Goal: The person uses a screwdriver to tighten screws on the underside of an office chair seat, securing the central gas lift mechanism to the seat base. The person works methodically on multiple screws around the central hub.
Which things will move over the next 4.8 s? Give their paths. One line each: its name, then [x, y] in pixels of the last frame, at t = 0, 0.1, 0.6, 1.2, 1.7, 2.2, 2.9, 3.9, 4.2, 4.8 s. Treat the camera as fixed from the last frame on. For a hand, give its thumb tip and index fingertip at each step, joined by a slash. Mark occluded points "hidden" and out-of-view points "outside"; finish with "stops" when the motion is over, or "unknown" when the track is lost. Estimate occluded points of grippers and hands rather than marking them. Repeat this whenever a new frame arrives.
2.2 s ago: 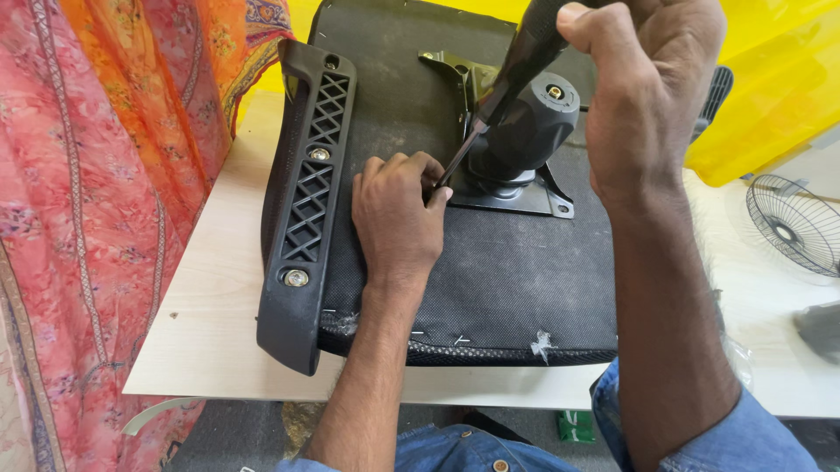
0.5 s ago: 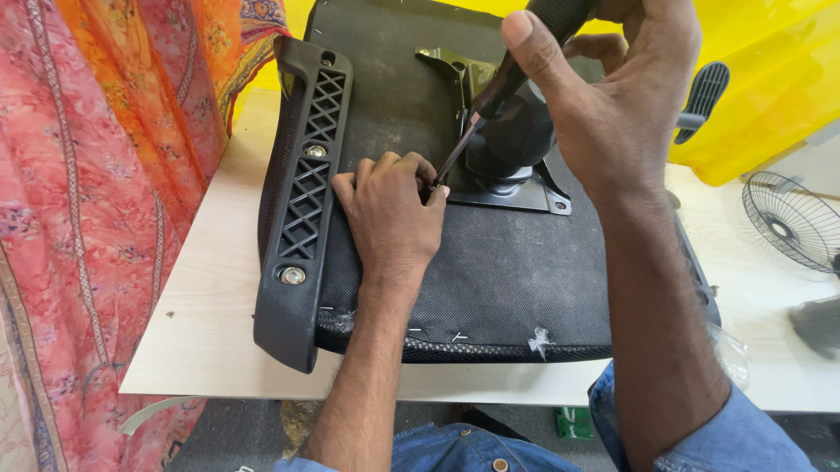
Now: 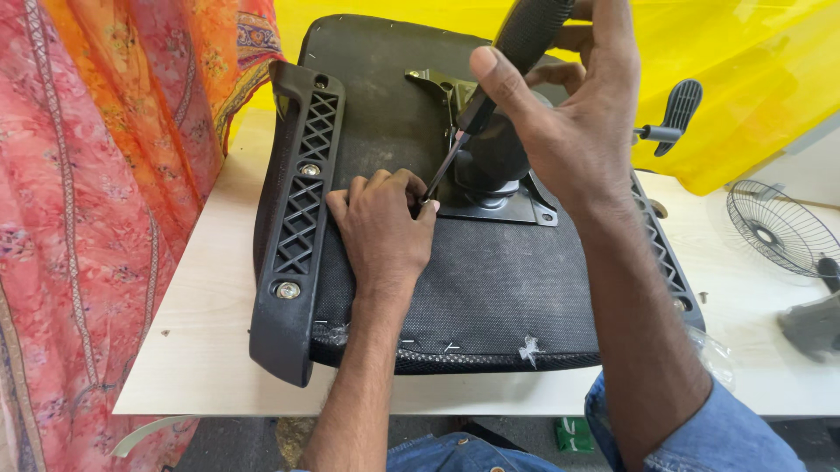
right hand: [480, 71]/outside [474, 68]/outside [487, 50]/outside [521, 54]/[547, 1] [525, 52]/[538, 18] [526, 49]/[538, 19] [517, 45]/[520, 22] [514, 58]/[535, 18] [496, 65]/[526, 29] [486, 62]/[528, 13]

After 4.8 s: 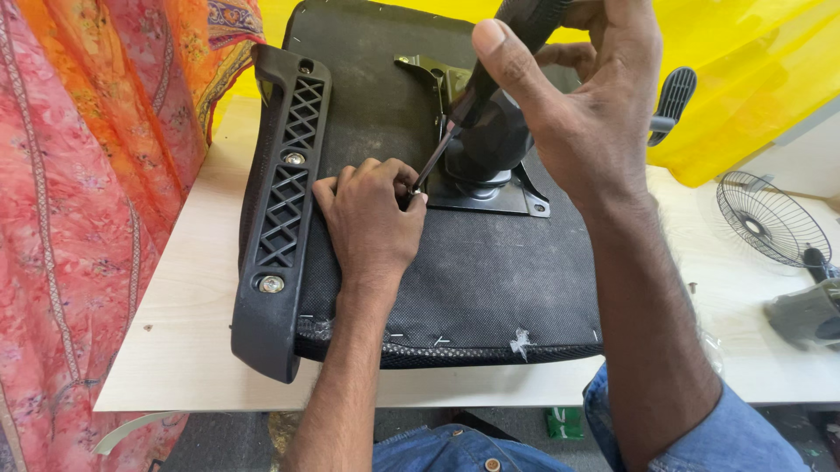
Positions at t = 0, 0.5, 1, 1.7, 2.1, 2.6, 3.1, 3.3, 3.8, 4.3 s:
black-handled screwdriver: [479, 88] [482, 85] [486, 83] [490, 88] [493, 86] [498, 83] [496, 82] [492, 81] [494, 83] [487, 83]
right hand: [485, 42]/outside [509, 37]/outside [506, 40]/outside [502, 46]/outside [505, 39]/outside [526, 29]/outside [523, 36]/[550, 1] [540, 36]/outside [541, 32]/outside [531, 36]/outside

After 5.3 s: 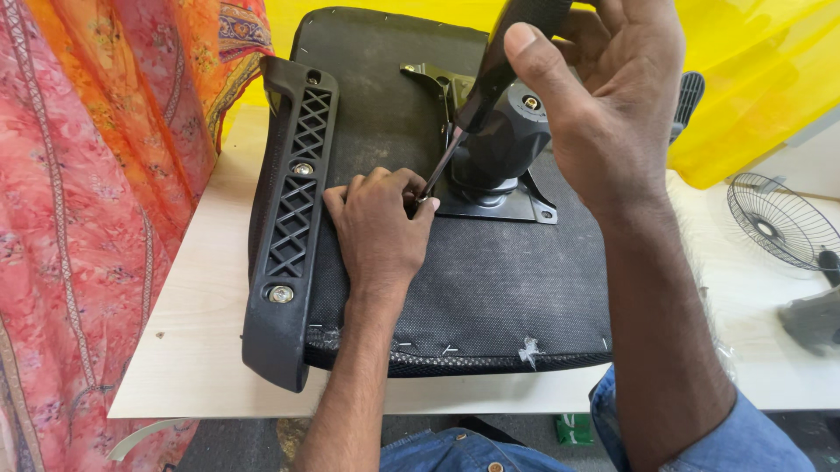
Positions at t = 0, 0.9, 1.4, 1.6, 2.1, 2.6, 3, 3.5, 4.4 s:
right hand: [519, 44]/outside [513, 37]/[542, 3] [512, 46]/[541, 12] [530, 42]/[544, 15] [522, 33]/[541, 1] [516, 41]/outside [504, 44]/outside [508, 47]/[544, 14] [483, 65]/outside

